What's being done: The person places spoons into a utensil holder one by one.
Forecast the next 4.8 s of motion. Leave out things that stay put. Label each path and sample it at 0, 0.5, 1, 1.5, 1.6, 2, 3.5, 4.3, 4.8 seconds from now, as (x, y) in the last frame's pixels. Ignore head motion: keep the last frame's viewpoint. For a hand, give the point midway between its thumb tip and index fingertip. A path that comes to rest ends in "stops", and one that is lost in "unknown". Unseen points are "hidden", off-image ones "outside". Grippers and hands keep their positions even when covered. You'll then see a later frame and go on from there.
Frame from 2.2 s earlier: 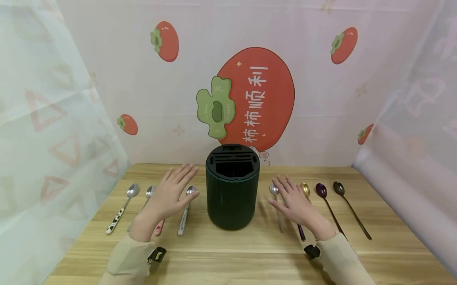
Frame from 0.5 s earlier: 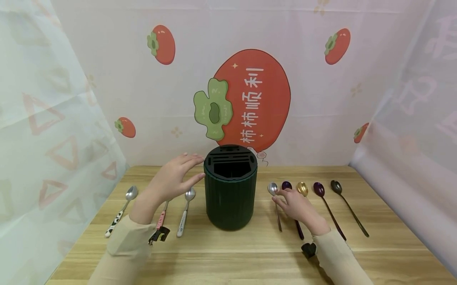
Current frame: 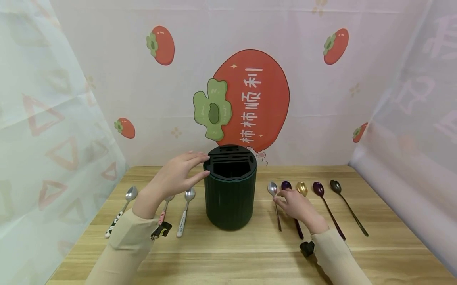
right hand: (276, 199) (276, 204) stops

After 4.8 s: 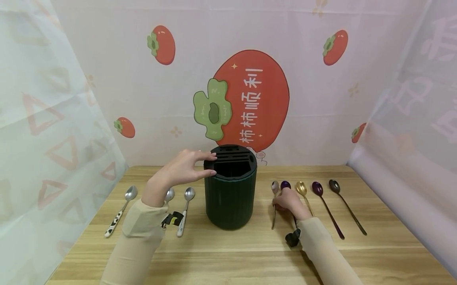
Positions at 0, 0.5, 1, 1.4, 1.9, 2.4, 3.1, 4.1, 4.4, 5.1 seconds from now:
silver metal spoon: (275, 203) (274, 200) (275, 198) (274, 196) (273, 192) (274, 183) (275, 170) (272, 157) (271, 155) (267, 146)
right hand: (277, 206) (276, 204) (275, 201) (274, 198) (272, 193) (274, 184) (275, 170) (271, 157) (270, 153) (266, 144)

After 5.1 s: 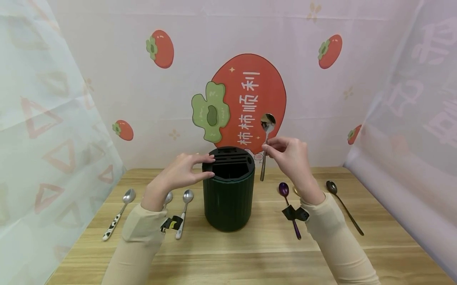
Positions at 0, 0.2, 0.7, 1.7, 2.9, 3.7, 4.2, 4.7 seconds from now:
silver metal spoon: (265, 147) (264, 146) (260, 140) (252, 135) (248, 144) (248, 148) (247, 150) (247, 152)
right hand: (264, 146) (262, 144) (258, 139) (252, 136) (247, 142) (248, 147) (247, 150) (247, 152)

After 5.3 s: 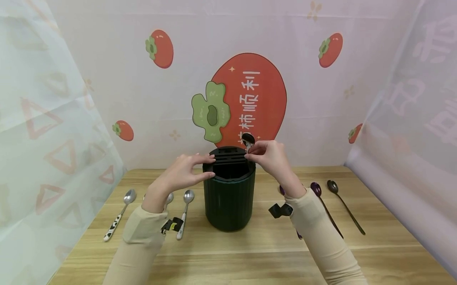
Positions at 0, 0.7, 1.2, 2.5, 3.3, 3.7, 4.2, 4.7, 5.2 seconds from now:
silver metal spoon: (246, 155) (230, 175) stops
right hand: (246, 155) (249, 157) (261, 160) (280, 180) (286, 194) (290, 203) (292, 200) (293, 197) (290, 203)

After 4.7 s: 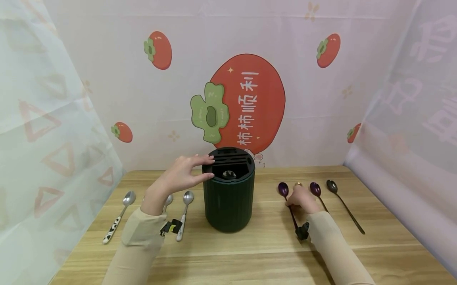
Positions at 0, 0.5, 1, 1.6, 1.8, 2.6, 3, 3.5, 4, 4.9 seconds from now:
long purple spoon: (291, 210) (289, 209) (289, 208) (288, 206) (287, 204) (285, 197) (283, 194) (281, 188) (277, 181) (274, 173)
right hand: (292, 197) (289, 203) (291, 199) (287, 201) (286, 200) (283, 192) (282, 188) (281, 181) (277, 175) (273, 166)

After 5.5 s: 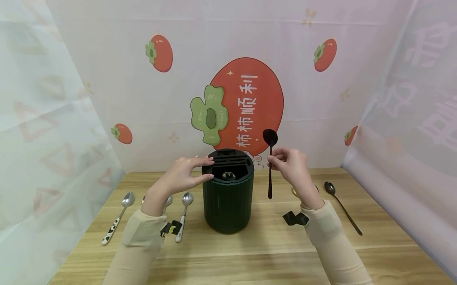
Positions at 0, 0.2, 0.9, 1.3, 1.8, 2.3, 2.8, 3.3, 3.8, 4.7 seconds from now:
long purple spoon: (271, 165) (270, 160) (269, 150) (268, 145) (264, 140) (261, 134) (254, 138) (248, 142) (247, 145) (246, 151)
right hand: (269, 158) (269, 154) (270, 143) (268, 139) (264, 133) (261, 129) (255, 131) (249, 134) (246, 138) (245, 145)

